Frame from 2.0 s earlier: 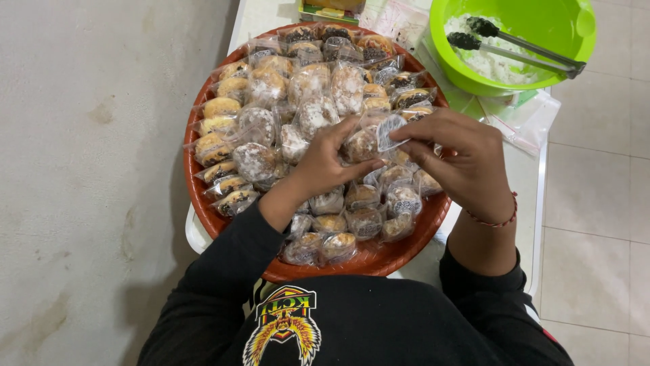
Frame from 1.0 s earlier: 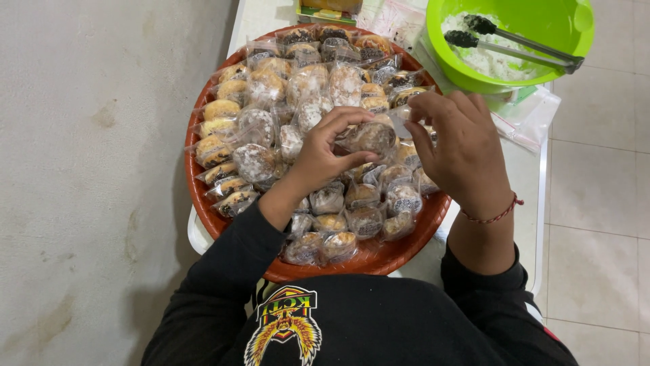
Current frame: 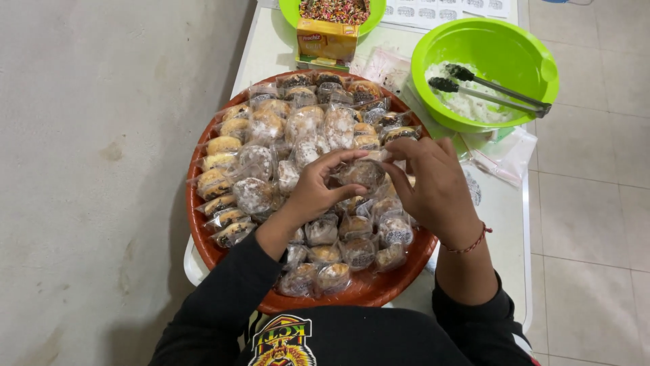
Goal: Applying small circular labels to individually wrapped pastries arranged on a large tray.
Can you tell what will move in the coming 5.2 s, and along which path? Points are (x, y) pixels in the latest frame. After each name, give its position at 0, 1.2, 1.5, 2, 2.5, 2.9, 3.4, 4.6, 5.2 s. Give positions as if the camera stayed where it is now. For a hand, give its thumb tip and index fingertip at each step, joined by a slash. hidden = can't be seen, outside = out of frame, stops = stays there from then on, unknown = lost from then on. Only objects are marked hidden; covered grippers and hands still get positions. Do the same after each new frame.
wrapped brown sugar-dusted pastry: (363, 176) (362, 170) (360, 167) (356, 169) (353, 166) (355, 167) (356, 169) (374, 153) (435, 205)
left hand: (367, 190)/(364, 150) (362, 186)/(358, 151) (359, 181)/(354, 148) (360, 180)/(356, 149) (359, 181)/(355, 148) (362, 187)/(357, 150) (364, 189)/(361, 152) (336, 195)/(361, 147) (334, 164)/(341, 145)
right hand: (382, 163)/(386, 144) (383, 152)/(392, 146) (398, 155)/(399, 148) (369, 170)/(380, 149) (367, 172)/(378, 154) (382, 158)/(384, 154) (376, 157)/(394, 166) (383, 151)/(410, 116) (459, 216)/(450, 187)

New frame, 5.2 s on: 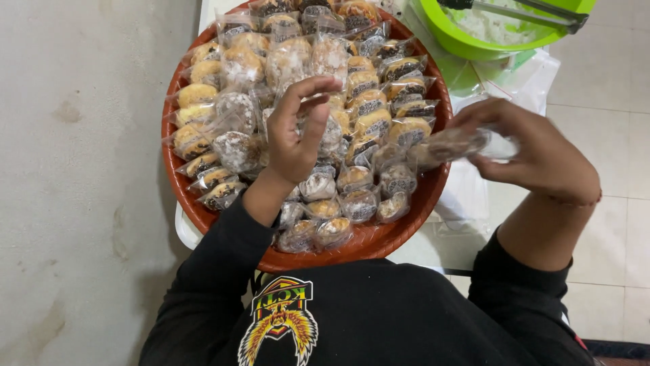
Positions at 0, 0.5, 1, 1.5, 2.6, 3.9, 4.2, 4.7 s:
wrapped brown sugar-dusted pastry: (443, 148) (431, 168) (425, 173) (423, 177) stops
wrapped sugar-dusted pastry: hidden hidden hidden hidden (317, 85) (337, 100) (328, 95) (323, 92)
left hand: (322, 106)/(330, 82) (311, 99)/(315, 87) (300, 96)/(305, 84) (298, 95)/(297, 82) (297, 81)/(261, 56) (352, 127)/(335, 91) (344, 119)/(325, 70) (338, 110)/(324, 80)
right hand: (470, 159)/(461, 126) (444, 177)/(447, 178) (440, 173)/(454, 171) (461, 186)/(443, 156) (321, 102)/(331, 106) (369, 121)/(372, 84) (485, 98)/(492, 89) (464, 145)/(483, 121)

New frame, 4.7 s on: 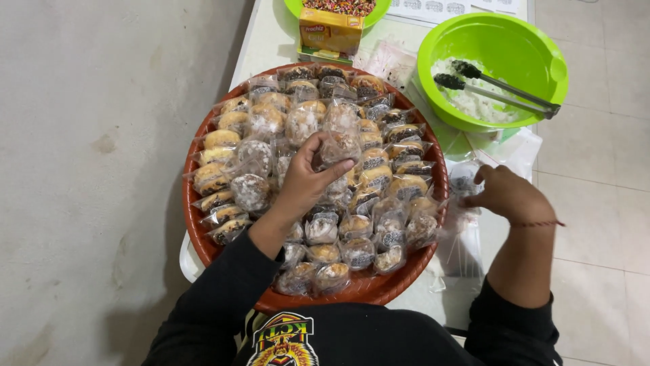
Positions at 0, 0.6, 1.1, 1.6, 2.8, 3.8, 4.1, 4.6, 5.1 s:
small round printed label: hidden hidden hidden hidden hidden hidden (470, 180) (495, 166) (483, 158)
left hand: (349, 164)/(338, 137) (349, 163)/(341, 138) (347, 161)/(335, 133) (345, 160)/(333, 131) (344, 159)/(335, 137) (344, 158)/(329, 129) (344, 158)/(327, 128) (345, 161)/(326, 125) (351, 168)/(343, 142)
right hand: (460, 204)/(476, 183) (465, 196)/(466, 189) (489, 183)/(490, 186) (481, 179)/(482, 183) (476, 178)/(471, 174) (484, 175)/(479, 183) (494, 170)/(483, 177) (516, 161)/(511, 164) (498, 139)/(485, 140)

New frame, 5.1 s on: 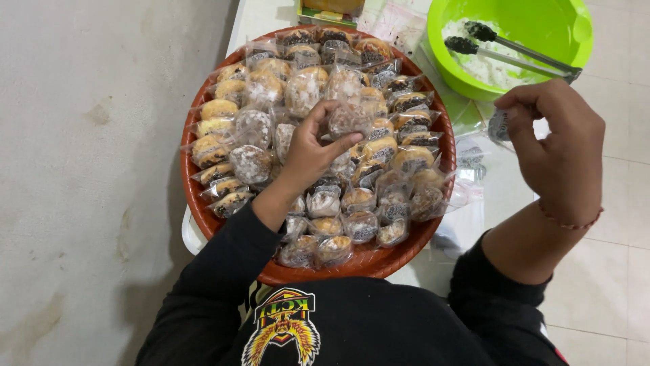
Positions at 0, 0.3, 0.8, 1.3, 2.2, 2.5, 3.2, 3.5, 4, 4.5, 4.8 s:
wrapped sugar-dusted pastry: (348, 121) (363, 137) (371, 147) (367, 142) (361, 133) (363, 131) (369, 135) (369, 135) (364, 132) stops
small round printed label: (501, 125) (448, 121) (415, 105) (407, 115) (383, 124) (386, 122) (392, 116) (387, 118) (370, 125) (364, 132) (364, 129)
left hand: (357, 138)/(349, 110) (362, 154)/(361, 123) (369, 159)/(364, 138) (368, 152)/(364, 119) (360, 143)/(353, 107) (361, 145)/(354, 106) (365, 148)/(358, 110) (366, 150)/(359, 110) (366, 147)/(357, 104) (359, 139)/(352, 105) (359, 137)/(346, 108)
right hand: (518, 104)/(504, 106) (452, 104)/(466, 100) (419, 98)/(425, 86) (407, 111)/(427, 103) (400, 108)/(395, 115) (401, 120)/(397, 110) (412, 115)/(409, 103) (407, 114)/(401, 105) (411, 91)/(386, 110) (403, 99)/(381, 116) (379, 152)/(397, 75)

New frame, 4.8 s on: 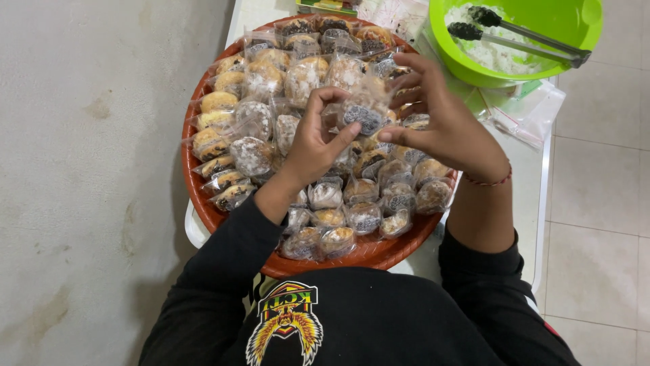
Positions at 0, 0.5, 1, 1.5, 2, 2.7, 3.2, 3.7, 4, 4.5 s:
wrapped sugar-dusted pastry: (363, 115) (413, 113) (412, 113) (408, 107) stops
wrapped white powdered pastry: hidden (339, 143) (339, 143) (339, 143) (339, 143) (358, 151) (359, 139) (355, 134) stops
small round printed label: (363, 118) (388, 116) (411, 114) stops
left hand: (358, 126)/(345, 97) (337, 117)/(329, 90) (332, 122)/(344, 100) (322, 124)/(320, 106) (325, 117)/(331, 94) (358, 139)/(350, 120) (373, 148)/(378, 116) (364, 140)/(373, 122) (370, 136)/(377, 114) (330, 102)/(379, 127)
right hand: (378, 140)/(395, 61) (421, 125)/(421, 80) (427, 114)/(441, 63) (449, 118)/(460, 84) (444, 126)/(451, 92) (366, 164)/(364, 103) (370, 154)/(373, 97) (373, 143)/(374, 132) (378, 139)/(377, 134) (379, 126)/(377, 119)

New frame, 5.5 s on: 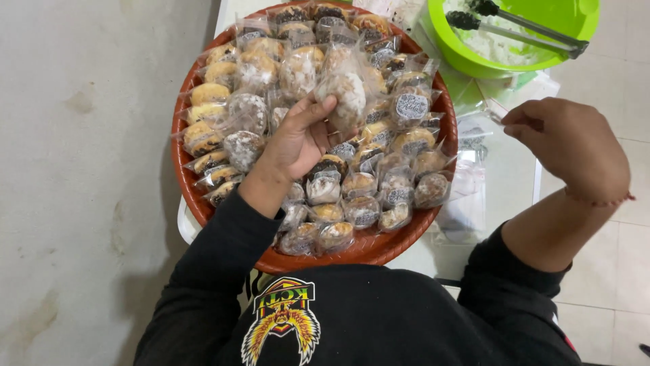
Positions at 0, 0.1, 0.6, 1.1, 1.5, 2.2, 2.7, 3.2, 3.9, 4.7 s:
wrapped white powdered pastry: (343, 97) (343, 98) (344, 93) (342, 92) (341, 93) (341, 94) (349, 103) (358, 111) stops
small round printed label: hidden hidden hidden hidden (484, 135) (529, 109) (433, 87) (401, 100) (383, 106) (375, 104)
left hand: (331, 104)/(336, 100) (332, 105)/(336, 98) (334, 102)/(339, 92) (334, 102)/(332, 92) (332, 100)/(331, 90) (334, 101)/(335, 94) (345, 111)/(334, 81) (355, 115)/(343, 89) (358, 114)/(351, 92) (345, 107)/(346, 94)
right hand: (514, 126)/(510, 128) (499, 130)/(496, 129) (466, 129)/(487, 115) (486, 130)/(482, 124) (491, 122)/(487, 122) (566, 92)/(543, 112) (429, 93)/(480, 64) (418, 100)/(419, 78) (402, 99)/(400, 85) (428, 87)/(392, 91)

